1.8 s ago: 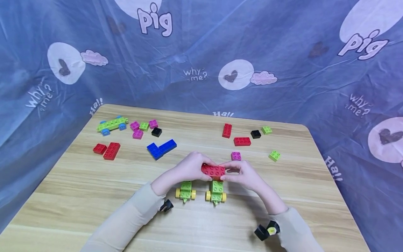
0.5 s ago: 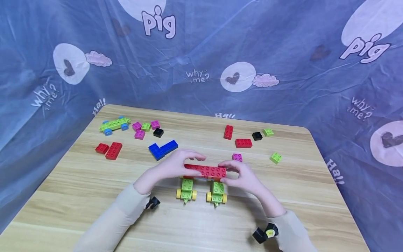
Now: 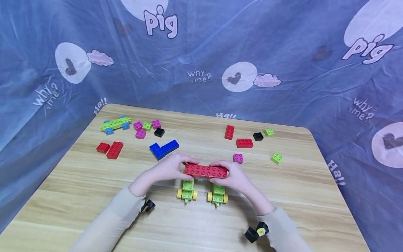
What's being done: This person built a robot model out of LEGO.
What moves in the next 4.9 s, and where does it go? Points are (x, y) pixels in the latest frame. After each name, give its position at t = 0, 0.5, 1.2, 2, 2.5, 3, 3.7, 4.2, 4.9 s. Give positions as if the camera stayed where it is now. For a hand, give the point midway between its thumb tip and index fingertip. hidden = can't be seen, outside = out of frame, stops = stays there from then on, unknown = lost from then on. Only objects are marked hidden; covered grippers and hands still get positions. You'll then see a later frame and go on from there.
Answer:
red and green LEGO model with yellow wheels: (204, 182) (204, 182) (212, 180) stops
left hand: (200, 173) (201, 173) (208, 171) (208, 172) (208, 172) (198, 170) (172, 145) (157, 128) (156, 127)

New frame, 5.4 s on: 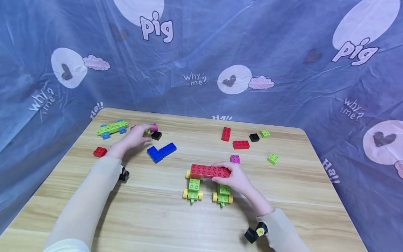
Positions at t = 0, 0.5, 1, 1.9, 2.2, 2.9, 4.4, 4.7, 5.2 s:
black square LEGO brick: (156, 136) (156, 136) (156, 137) (156, 137) (157, 136) (168, 130) (192, 164) stops
left hand: (157, 134) (159, 135) (160, 137) (161, 138) (161, 137) (173, 131) (200, 167) stops

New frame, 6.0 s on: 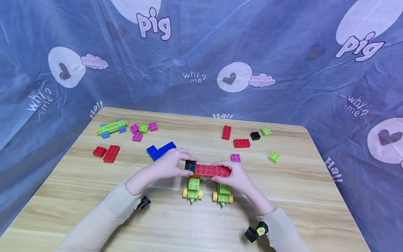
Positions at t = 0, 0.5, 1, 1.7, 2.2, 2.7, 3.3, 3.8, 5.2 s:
left hand: (199, 168) (199, 168) (199, 169) (202, 169) (203, 169) (203, 169) (213, 168) (223, 171) (222, 173)
right hand: (215, 173) (215, 173) (215, 173) (215, 173) (221, 173) (224, 174) (225, 173) (238, 164) (265, 135)

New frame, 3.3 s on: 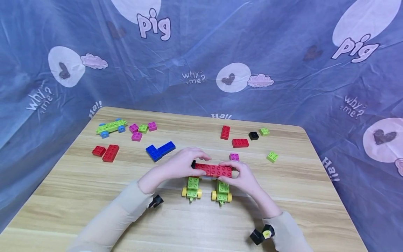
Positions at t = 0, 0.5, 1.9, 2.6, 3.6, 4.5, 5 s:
black square LEGO brick: (253, 136) (253, 136) (253, 136) (253, 136) (253, 136) (254, 134) (238, 149)
left hand: (212, 167) (222, 170) stops
right hand: (224, 172) (237, 163) (264, 135) (258, 134) (257, 136) (258, 134) (241, 150)

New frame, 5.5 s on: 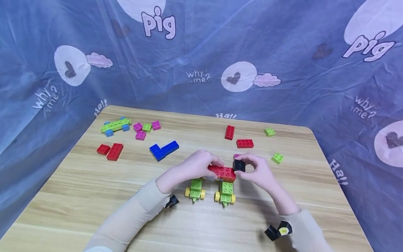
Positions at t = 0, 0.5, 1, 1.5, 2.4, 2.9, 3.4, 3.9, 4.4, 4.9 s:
left hand: (225, 174) (225, 174) (225, 174) (225, 174) (224, 174) (225, 174) (225, 174) (225, 174) (224, 172) (215, 171)
right hand: (240, 167) (239, 172) (238, 173) (238, 173) (237, 173) (237, 173) (237, 174) (237, 174) (237, 172) (252, 163)

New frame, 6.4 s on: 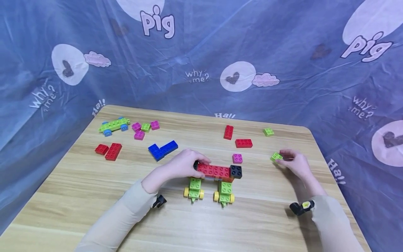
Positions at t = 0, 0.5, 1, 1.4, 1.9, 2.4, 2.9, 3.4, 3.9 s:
lime green square LEGO brick: (276, 157) (276, 158) (275, 155) (267, 146) (244, 143) (221, 153) (211, 161) (209, 166) (209, 166)
right hand: (283, 157) (281, 158) (280, 155) (273, 146) (248, 143) (224, 153) (214, 163) (211, 167) (211, 168)

